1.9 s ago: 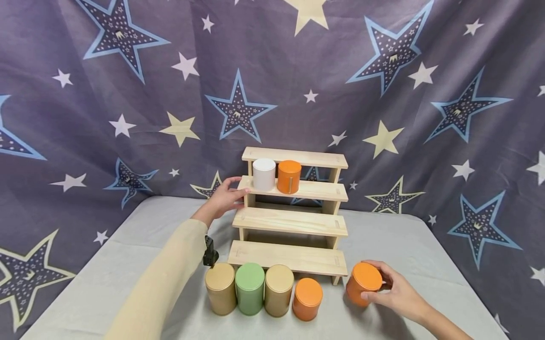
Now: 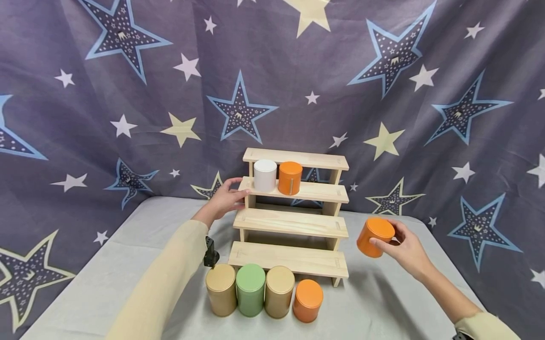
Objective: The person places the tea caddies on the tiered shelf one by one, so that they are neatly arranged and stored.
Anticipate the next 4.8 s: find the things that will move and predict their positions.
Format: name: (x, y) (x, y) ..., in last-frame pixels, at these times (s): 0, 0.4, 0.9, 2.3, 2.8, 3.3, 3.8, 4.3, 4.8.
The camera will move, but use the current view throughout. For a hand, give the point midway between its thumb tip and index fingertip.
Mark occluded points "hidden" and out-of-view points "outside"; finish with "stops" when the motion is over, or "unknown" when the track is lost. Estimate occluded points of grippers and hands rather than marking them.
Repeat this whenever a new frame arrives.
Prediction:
orange tea caddy: (375, 237) (373, 229) (366, 216) (345, 192) (336, 187) (329, 182) (325, 179) (320, 179) (317, 179)
right hand: (369, 228) (367, 219) (362, 207) (340, 183) (331, 178) (323, 173) (319, 170) (315, 169) (311, 170)

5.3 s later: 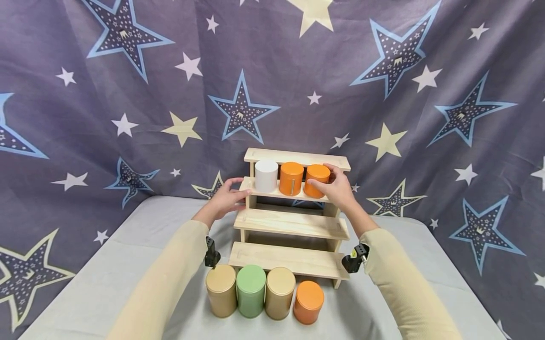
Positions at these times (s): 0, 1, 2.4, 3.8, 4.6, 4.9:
right hand: (310, 172) (311, 171) (340, 204) (323, 264) (307, 292) (303, 292)

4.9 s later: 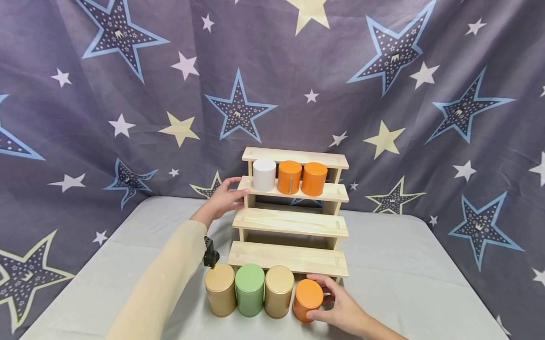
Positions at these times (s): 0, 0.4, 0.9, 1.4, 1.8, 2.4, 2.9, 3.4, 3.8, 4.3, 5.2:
orange tea caddy: (307, 300) (307, 301) (308, 300) (316, 294) (324, 285) (335, 272) (347, 251) (352, 233) (355, 214) (353, 189) (341, 180)
right hand: (301, 290) (299, 291) (300, 290) (309, 282) (317, 275) (329, 262) (340, 242) (347, 224) (350, 206) (348, 181) (337, 171)

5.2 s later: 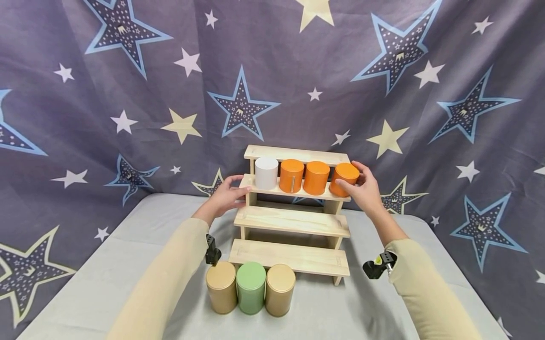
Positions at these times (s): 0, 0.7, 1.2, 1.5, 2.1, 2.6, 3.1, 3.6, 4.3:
right hand: (339, 170) (336, 170) (336, 170) (337, 171) (343, 177) (343, 190) (331, 209) (317, 233) (304, 262)

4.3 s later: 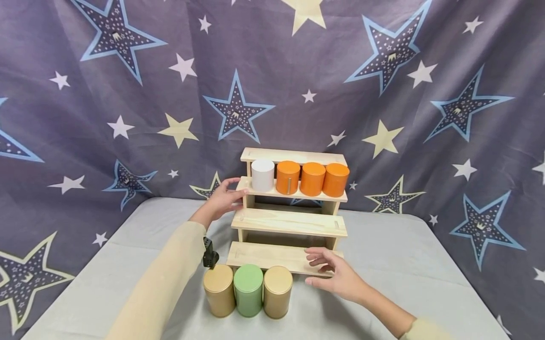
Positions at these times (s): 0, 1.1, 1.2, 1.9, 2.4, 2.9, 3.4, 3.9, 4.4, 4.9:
tall gold tea caddy: (277, 292) (277, 292) (277, 291) (278, 291) (285, 285) (290, 276) (293, 269) (294, 257) (291, 245) (286, 230)
right hand: (300, 263) (277, 284) (275, 284) (272, 280) (280, 272) (285, 263) (288, 257) (288, 246) (286, 235) (282, 220)

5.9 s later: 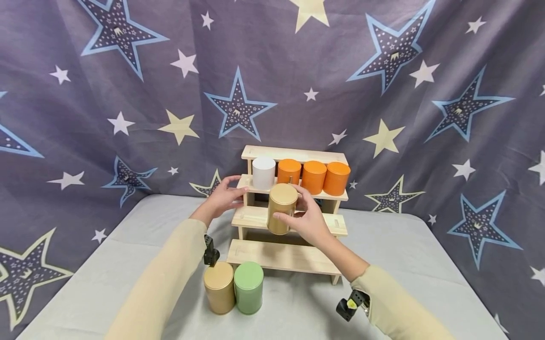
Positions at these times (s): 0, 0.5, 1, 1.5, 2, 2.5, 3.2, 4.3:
tall gold tea caddy: (281, 209) (275, 203) (268, 201) (266, 199) (262, 199) stops
right hand: (277, 200) (270, 194) (264, 191) (262, 189) (259, 189) (257, 191) (261, 198) (263, 225)

